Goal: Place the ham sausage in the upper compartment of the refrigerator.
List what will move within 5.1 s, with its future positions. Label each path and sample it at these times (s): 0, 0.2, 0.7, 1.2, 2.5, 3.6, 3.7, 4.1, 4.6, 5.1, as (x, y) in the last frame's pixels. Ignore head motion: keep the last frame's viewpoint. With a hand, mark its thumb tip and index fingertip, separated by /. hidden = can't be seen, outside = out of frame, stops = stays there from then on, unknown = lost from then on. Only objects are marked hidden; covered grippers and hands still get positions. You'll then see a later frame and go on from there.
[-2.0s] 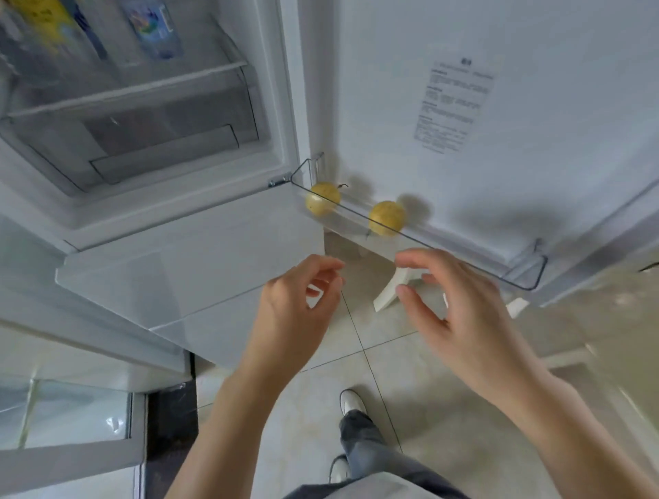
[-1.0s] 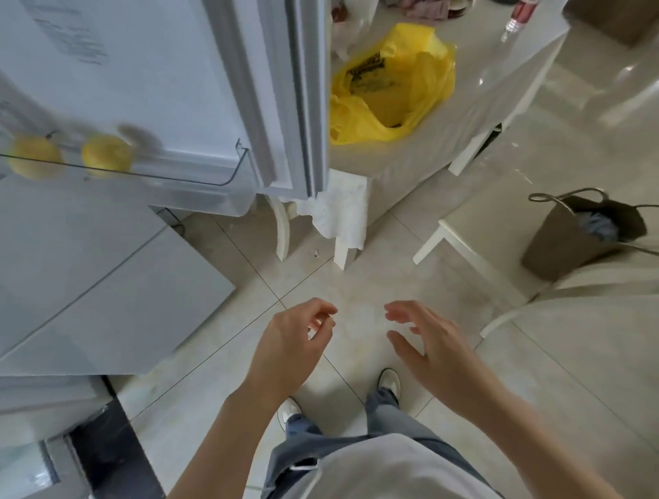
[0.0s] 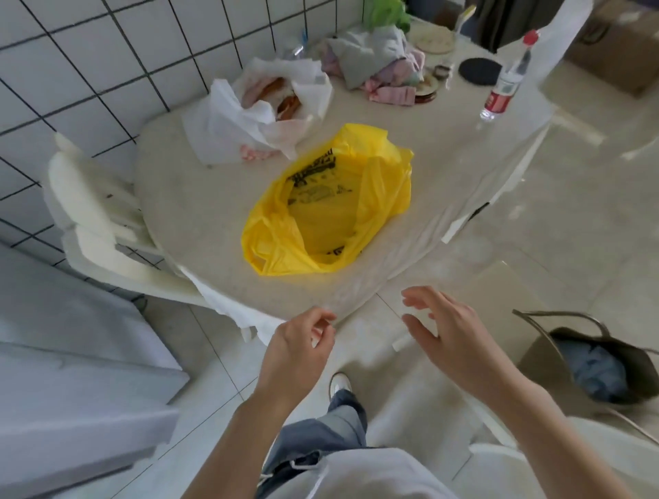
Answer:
bunch of orange ham sausages: (270, 90) (270, 90) (270, 90) (270, 90) (265, 86) (272, 99) (272, 99) (272, 102) (272, 104) (273, 97)
white plastic bag: (257, 111) (257, 111) (257, 111) (257, 111) (267, 126) stops
left hand: (332, 325)/(337, 320) (315, 265)/(322, 259) (303, 180)/(307, 175) (291, 114)/(290, 109) (259, 96)/(253, 73) (266, 103)/(264, 105) (264, 102)/(264, 104) (265, 110)/(263, 109) (278, 112)/(264, 104) (274, 107)/(268, 101)
right hand: (406, 319)/(403, 299) (384, 244)/(382, 232) (357, 160)/(353, 153) (342, 92)/(337, 86) (302, 90)/(291, 75) (309, 107)/(283, 91) (305, 104)/(281, 98) (303, 101)/(293, 99) (296, 114)/(277, 102) (294, 108)/(283, 99)

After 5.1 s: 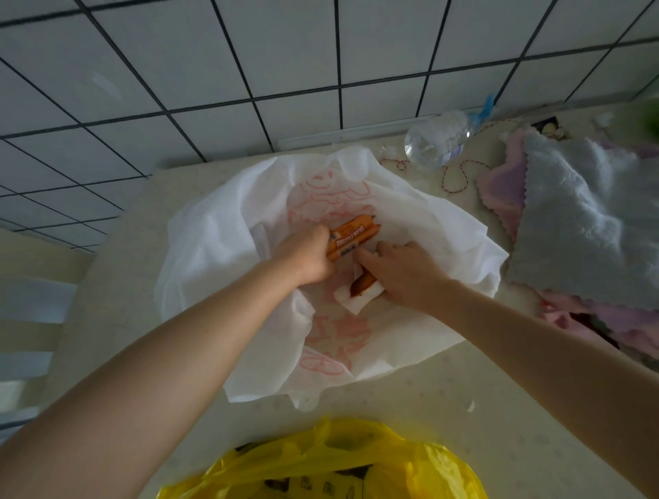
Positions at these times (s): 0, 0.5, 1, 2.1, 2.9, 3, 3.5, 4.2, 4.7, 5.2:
bunch of orange ham sausages: (346, 236) (277, 202) (22, 491) hidden hidden hidden hidden hidden hidden hidden
yellow snack packets with a sausage: (362, 283) (380, 216) (345, 334) outside hidden hidden outside outside hidden hidden
left hand: (332, 267)/(330, 247) (318, 242)/(316, 214) (205, 411)/(198, 355) unknown
right hand: (367, 283)/(358, 256) (369, 265)/(354, 192) (267, 452)/(242, 339) unknown

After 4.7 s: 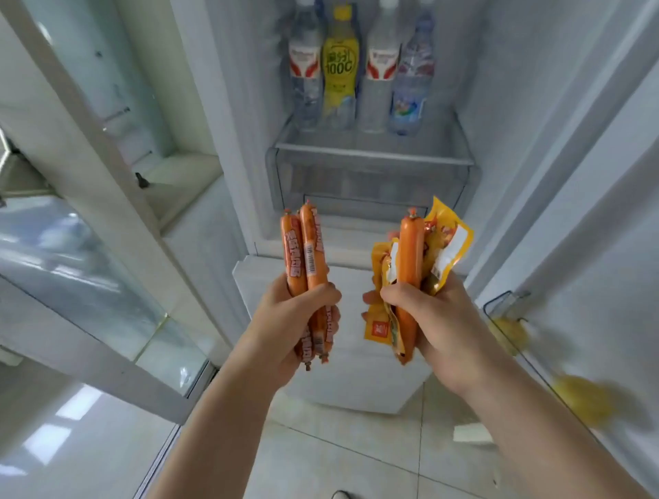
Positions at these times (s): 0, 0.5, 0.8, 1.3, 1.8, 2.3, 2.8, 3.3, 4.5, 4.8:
bunch of orange ham sausages: (307, 278) (302, 47) outside outside outside outside outside outside outside outside
yellow snack packets with a sausage: (414, 276) outside outside outside outside outside outside outside outside outside
left hand: (341, 291)/(334, 271) (334, 68)/(330, 55) outside outside outside outside outside outside outside outside
right hand: (377, 288)/(384, 249) (375, 58)/(382, 24) outside outside outside outside outside outside outside outside

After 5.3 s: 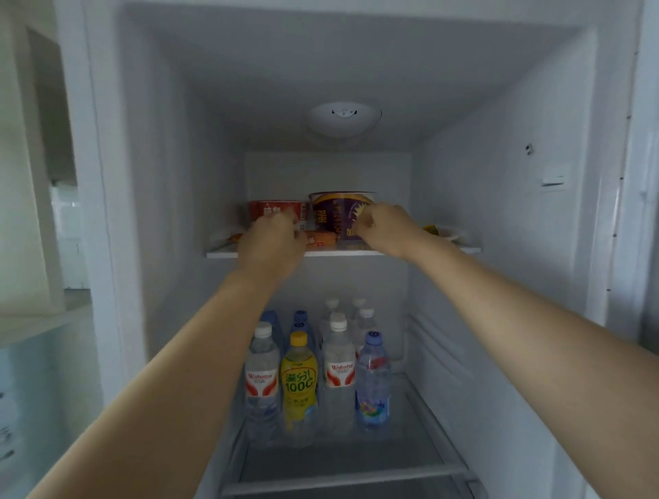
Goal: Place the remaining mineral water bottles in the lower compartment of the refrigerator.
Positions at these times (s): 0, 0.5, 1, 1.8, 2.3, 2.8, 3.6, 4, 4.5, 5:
left hand: (295, 230)/(295, 227) (285, 307)/(291, 276) outside unknown
right hand: (358, 224)/(370, 242) (387, 321)/(388, 295) outside unknown

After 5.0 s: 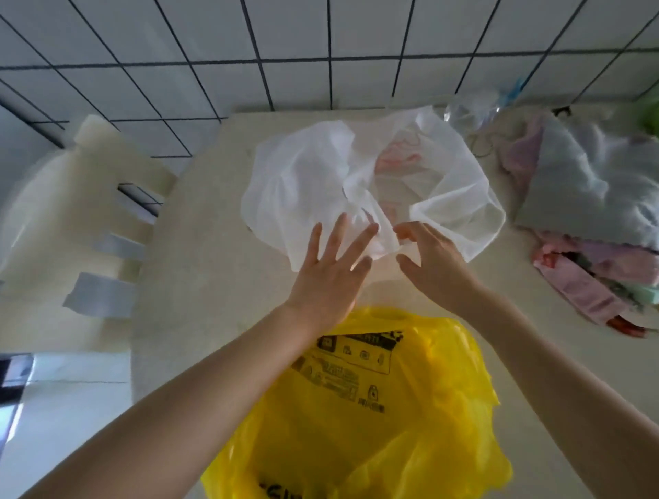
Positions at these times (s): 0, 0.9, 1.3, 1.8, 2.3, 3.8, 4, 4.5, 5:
white plastic bag: (371, 190) (365, 201) (363, 199) (357, 202) (358, 199) (355, 198) (348, 197) stops
clear water bottle with red and white label: hidden hidden hidden (262, 176) (262, 176) (282, 187) (285, 174) (292, 129) (190, 159)
blue Ganten water bottle: hidden (311, 188) (311, 188) (311, 188) (311, 188) (320, 184) (332, 171) (360, 132) (344, 170)
left hand: (341, 281)/(358, 262) (286, 225)/(248, 168) (247, 239)/(238, 189) (254, 241)/(254, 201) (277, 239)/(287, 213) (298, 237)/(301, 209) (310, 233)/(296, 204) (324, 208)/(302, 178) (275, 215)/(265, 208)
right hand: (398, 256)/(394, 231) (352, 159)/(321, 146) (309, 165)/(303, 141) (319, 167)/(302, 139) (339, 197)/(307, 191) (343, 200)/(313, 173) (348, 205)/(328, 161) (357, 180)/(358, 135) (351, 201)/(331, 180)

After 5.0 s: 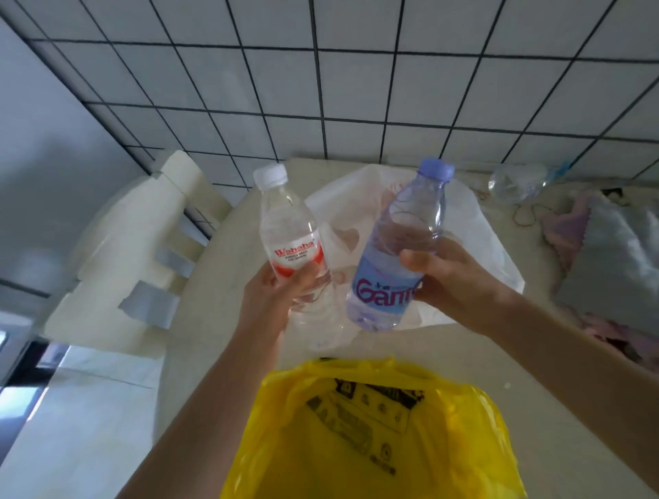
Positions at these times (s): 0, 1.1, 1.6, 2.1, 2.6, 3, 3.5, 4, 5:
clear water bottle with red and white label: (297, 257) hidden hidden hidden hidden hidden hidden hidden outside
blue Ganten water bottle: (397, 250) outside hidden outside outside outside outside outside outside
left hand: (323, 268)/(312, 256) outside unknown
right hand: (395, 268)/(377, 241) outside unknown

